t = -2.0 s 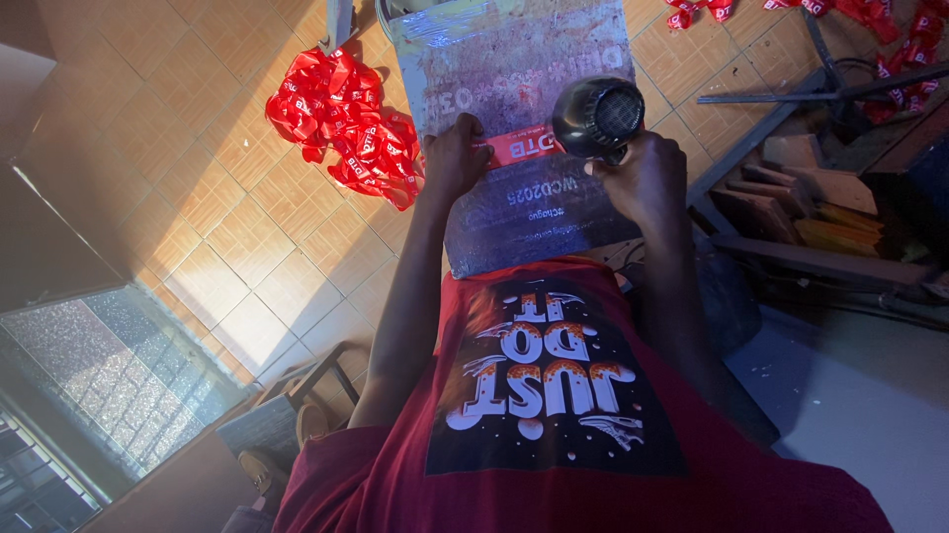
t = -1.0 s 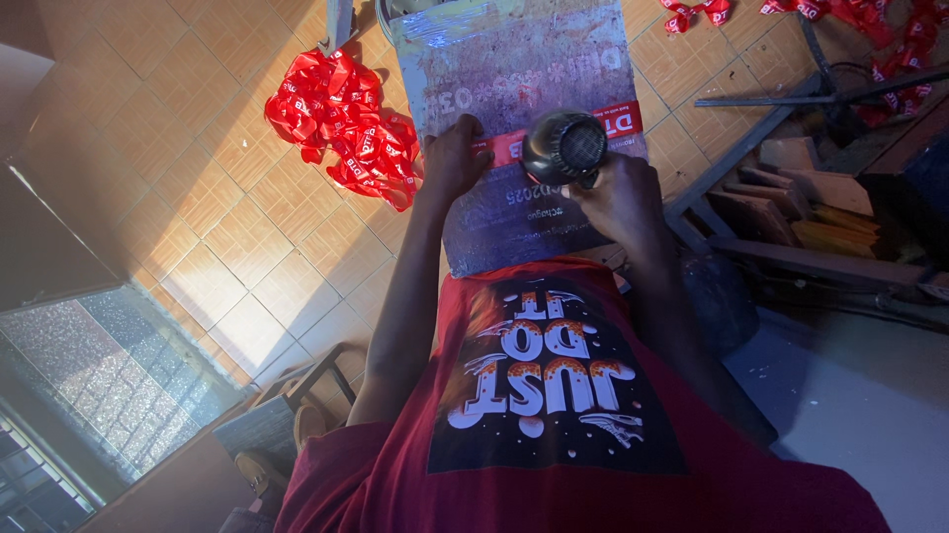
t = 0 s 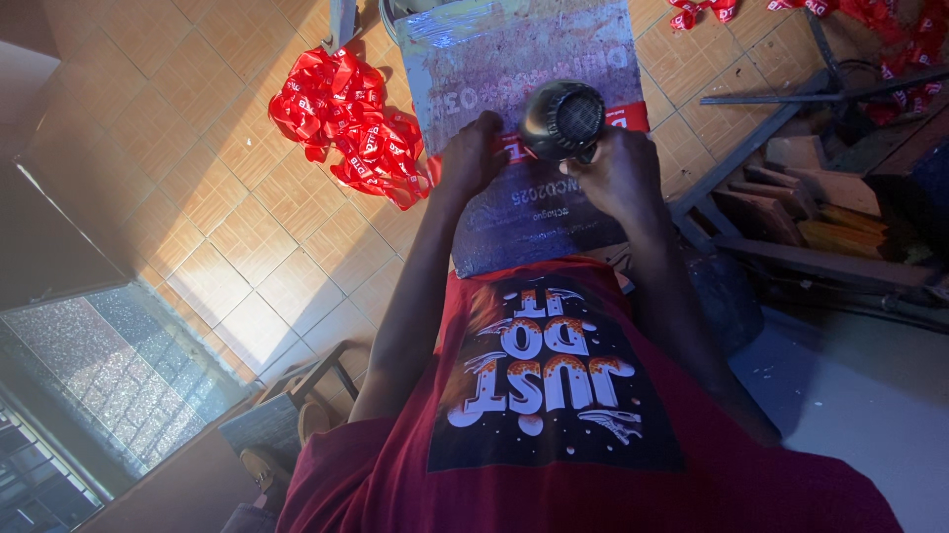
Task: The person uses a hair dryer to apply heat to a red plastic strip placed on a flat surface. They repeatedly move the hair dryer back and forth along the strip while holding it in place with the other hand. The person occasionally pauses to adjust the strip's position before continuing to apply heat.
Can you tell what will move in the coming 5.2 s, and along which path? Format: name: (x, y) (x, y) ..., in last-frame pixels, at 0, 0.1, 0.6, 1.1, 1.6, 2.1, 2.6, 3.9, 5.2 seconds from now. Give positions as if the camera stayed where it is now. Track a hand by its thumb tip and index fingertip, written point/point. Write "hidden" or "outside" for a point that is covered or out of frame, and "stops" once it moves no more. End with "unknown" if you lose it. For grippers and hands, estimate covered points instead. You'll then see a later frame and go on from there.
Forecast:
black hair dryer: (564, 121) (574, 119) (589, 120) (600, 114) (580, 123) (560, 135) (602, 129) (595, 112) (578, 122)
red printed strip: (513, 148) (518, 146) (524, 144) (528, 141) (519, 143) (506, 143) (525, 140) (533, 138) (524, 152)
left hand: (510, 157)/(500, 128) (497, 157)/(491, 133) (503, 149)/(493, 130) (484, 146)/(476, 137) (487, 140)/(475, 139) (482, 141)/(476, 136) (483, 141)/(475, 136) (515, 139)/(511, 120) (506, 157)/(500, 135)
right hand: (565, 162)/(585, 154) (574, 162)/(594, 156) (586, 163)/(608, 158) (599, 158)/(621, 151) (576, 162)/(599, 159) (569, 173)/(586, 169) (602, 169)/(623, 166) (591, 153)/(613, 150) (583, 167)/(598, 160)

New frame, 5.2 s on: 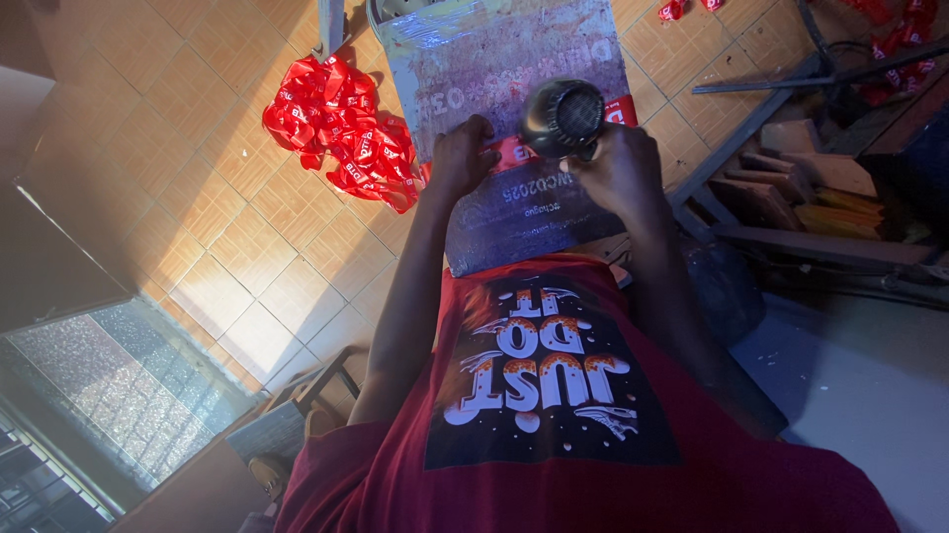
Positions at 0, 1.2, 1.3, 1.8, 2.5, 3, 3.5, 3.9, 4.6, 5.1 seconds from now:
black hair dryer: (564, 118) (546, 150) (561, 145) (580, 139) (570, 138) (600, 108) (577, 113) (531, 122) (573, 99) (521, 112)
red printed strip: (513, 151) (496, 156) (505, 153) (513, 150) (507, 145) (516, 131) (510, 131) (479, 142) (502, 137) (475, 147)
left hand: (496, 157)/(489, 135) (476, 158)/(474, 142) (475, 157)/(473, 141) (477, 155)/(473, 139) (449, 146)/(451, 137) (469, 149)/(467, 132) (465, 150)/(456, 135) (462, 151)/(451, 137) (449, 152)/(441, 142) (446, 144)/(441, 141)
right hand: (571, 163)/(586, 155) (558, 184)/(576, 184) (570, 182)/(590, 179) (581, 174)/(599, 170) (575, 175)/(593, 174) (595, 152)/(613, 147) (577, 156)/(598, 148) (539, 166)/(556, 155) (573, 141)/(594, 137) (535, 149)/(552, 143)

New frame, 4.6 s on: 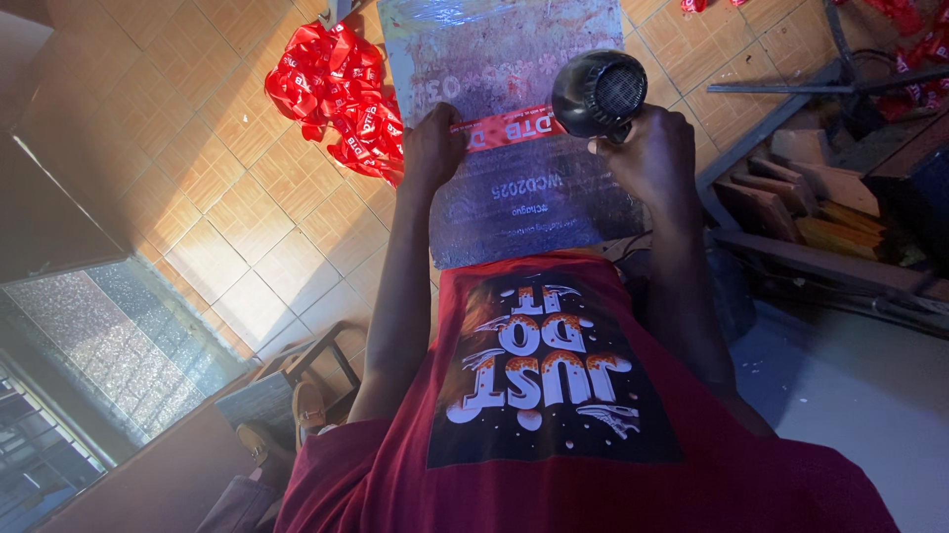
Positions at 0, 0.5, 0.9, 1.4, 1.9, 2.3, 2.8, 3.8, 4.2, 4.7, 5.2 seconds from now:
black hair dryer: (599, 95) (545, 105) (547, 120) (562, 121) (560, 123) (588, 108) (560, 109) (547, 123) (566, 124) (588, 126) (562, 117)
red printed strip: (519, 126) (490, 134) (490, 134) (502, 132) (499, 135) (514, 132) (503, 137) (493, 137) (509, 134) (518, 132) (501, 136)
left hand: (464, 136)/(455, 125) (460, 128)/(456, 124) (461, 128)/(457, 126) (473, 137)/(464, 127) (459, 143)/(460, 130) (446, 146)/(440, 128) (482, 137)/(478, 118) (473, 133)/(470, 120) (474, 135)/(470, 122) (480, 136)/(473, 123) (449, 140)/(453, 135)
right hand: (595, 140)/(617, 136) (556, 146)/(574, 140) (556, 159)/(572, 154) (567, 165)/(582, 157) (568, 164)/(584, 160) (589, 155)/(609, 151) (566, 154)/(583, 147) (557, 165)/(573, 157) (573, 168)/(591, 161) (588, 170)/(607, 163) (565, 161)/(585, 156)

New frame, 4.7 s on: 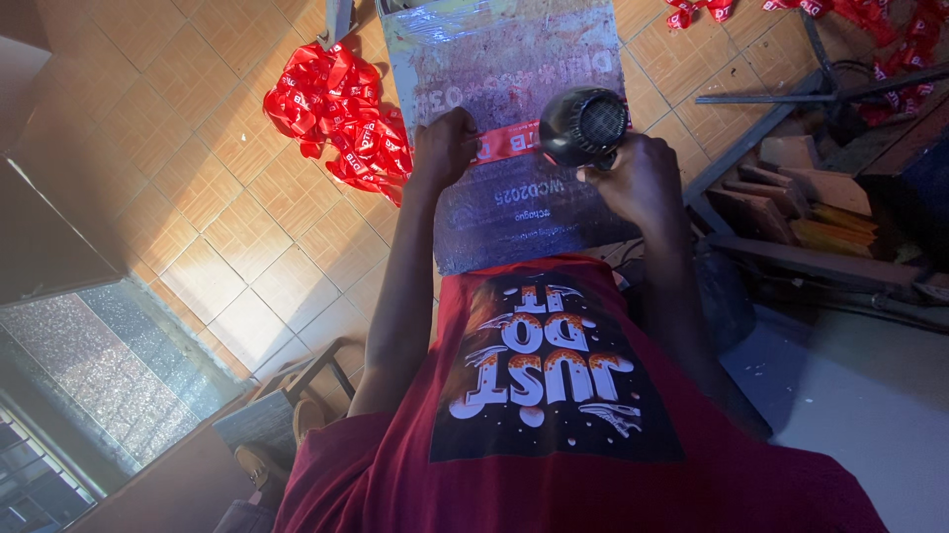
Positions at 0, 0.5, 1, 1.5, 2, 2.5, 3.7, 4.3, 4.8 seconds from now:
black hair dryer: (583, 127) (558, 120) (596, 109) (555, 108) (571, 110) (554, 101) (561, 112) (581, 116) (582, 116)
red printed strip: (515, 139) (498, 144) (509, 139) (514, 133) (533, 137) (435, 149) (503, 136) (516, 135) (517, 136)
left hand: (477, 144)/(471, 131) (447, 149)/(451, 143) (421, 149)/(417, 145) (552, 166)/(538, 48) (566, 152)/(569, 68) (555, 145)/(558, 63) (459, 141)/(464, 113) (469, 139)/(463, 136) (464, 142)/(458, 140)
right hand: (584, 170)/(603, 163) (562, 162)/(581, 157) (590, 154)/(611, 150) (554, 152)/(575, 146) (661, 106)/(633, 102) (582, 135)/(603, 156) (565, 156)/(576, 154) (576, 163)/(598, 160) (583, 162)/(600, 157)

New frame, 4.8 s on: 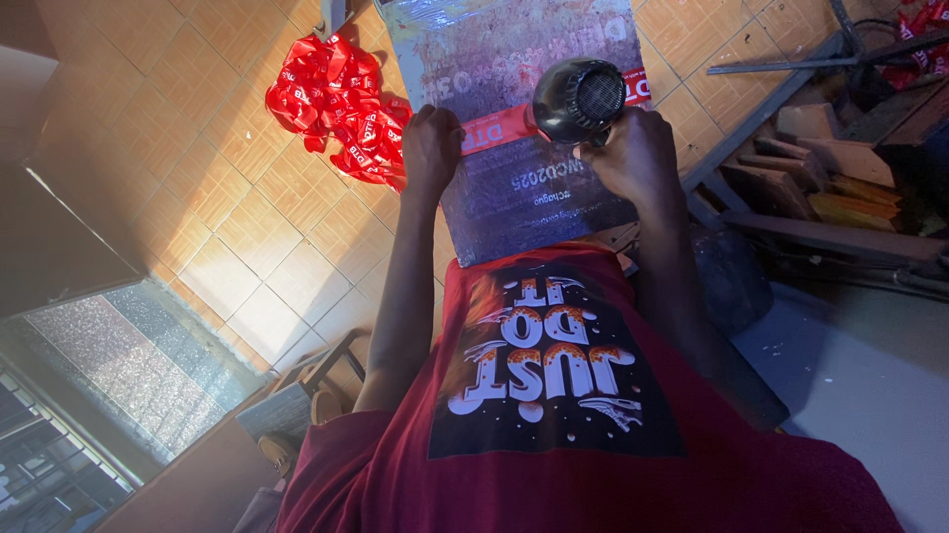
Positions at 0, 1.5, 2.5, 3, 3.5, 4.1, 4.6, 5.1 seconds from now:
black hair dryer: (578, 101) (579, 98) (599, 96) (566, 114) (533, 110) (553, 95) (566, 92) (528, 112)
red printed strip: (513, 124) (511, 123) (513, 120) (506, 124) (483, 132) (499, 129) (505, 128) (481, 135)
right hand: (580, 149)/(599, 143) (582, 145)/(599, 140) (603, 141)/(619, 139) (569, 154)/(591, 151) (547, 152)/(562, 142) (549, 136)/(578, 135) (573, 138)/(590, 128) (536, 157)/(554, 140)

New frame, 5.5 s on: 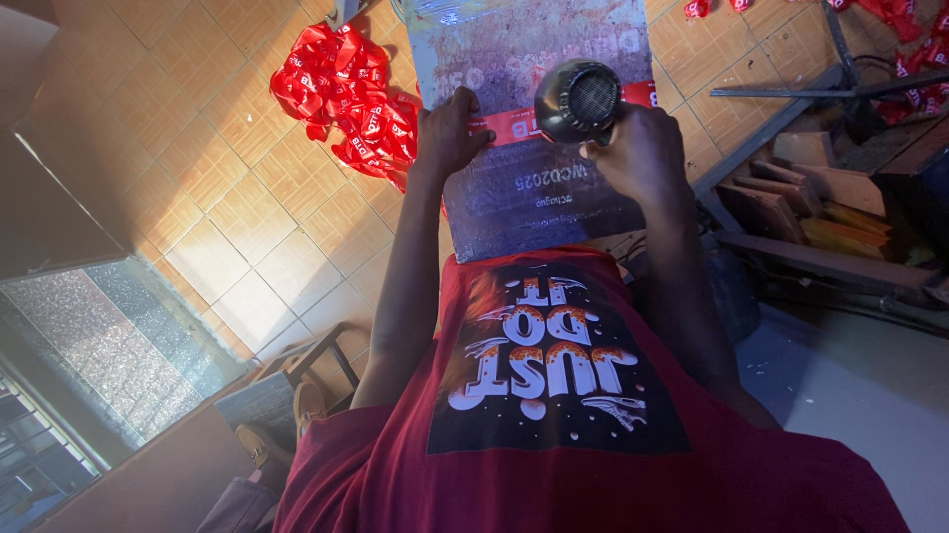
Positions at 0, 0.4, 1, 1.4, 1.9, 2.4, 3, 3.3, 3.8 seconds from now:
black hair dryer: (577, 101) (571, 116) (562, 123) (592, 99) (541, 102) (572, 96) (589, 95) (586, 95) (598, 92)
red printed strip: (517, 126) (515, 127) (508, 129) (525, 126) (495, 132) (516, 126) (524, 123) stops
left hand: (492, 137)/(473, 112) (492, 138)/(473, 112) (490, 138)/(473, 113) (492, 139)/(473, 114) (488, 142)/(475, 113) (486, 132)/(477, 113) (486, 122)/(480, 115) (481, 129)/(473, 120) (472, 129)/(467, 120)
right hand: (582, 149)/(599, 140) (575, 160)/(592, 151) (568, 165)/(588, 157) (589, 148)/(606, 140) (558, 146)/(571, 135) (578, 144)/(597, 136) (592, 143)/(610, 133) (587, 144)/(605, 133) (594, 140)/(613, 134)

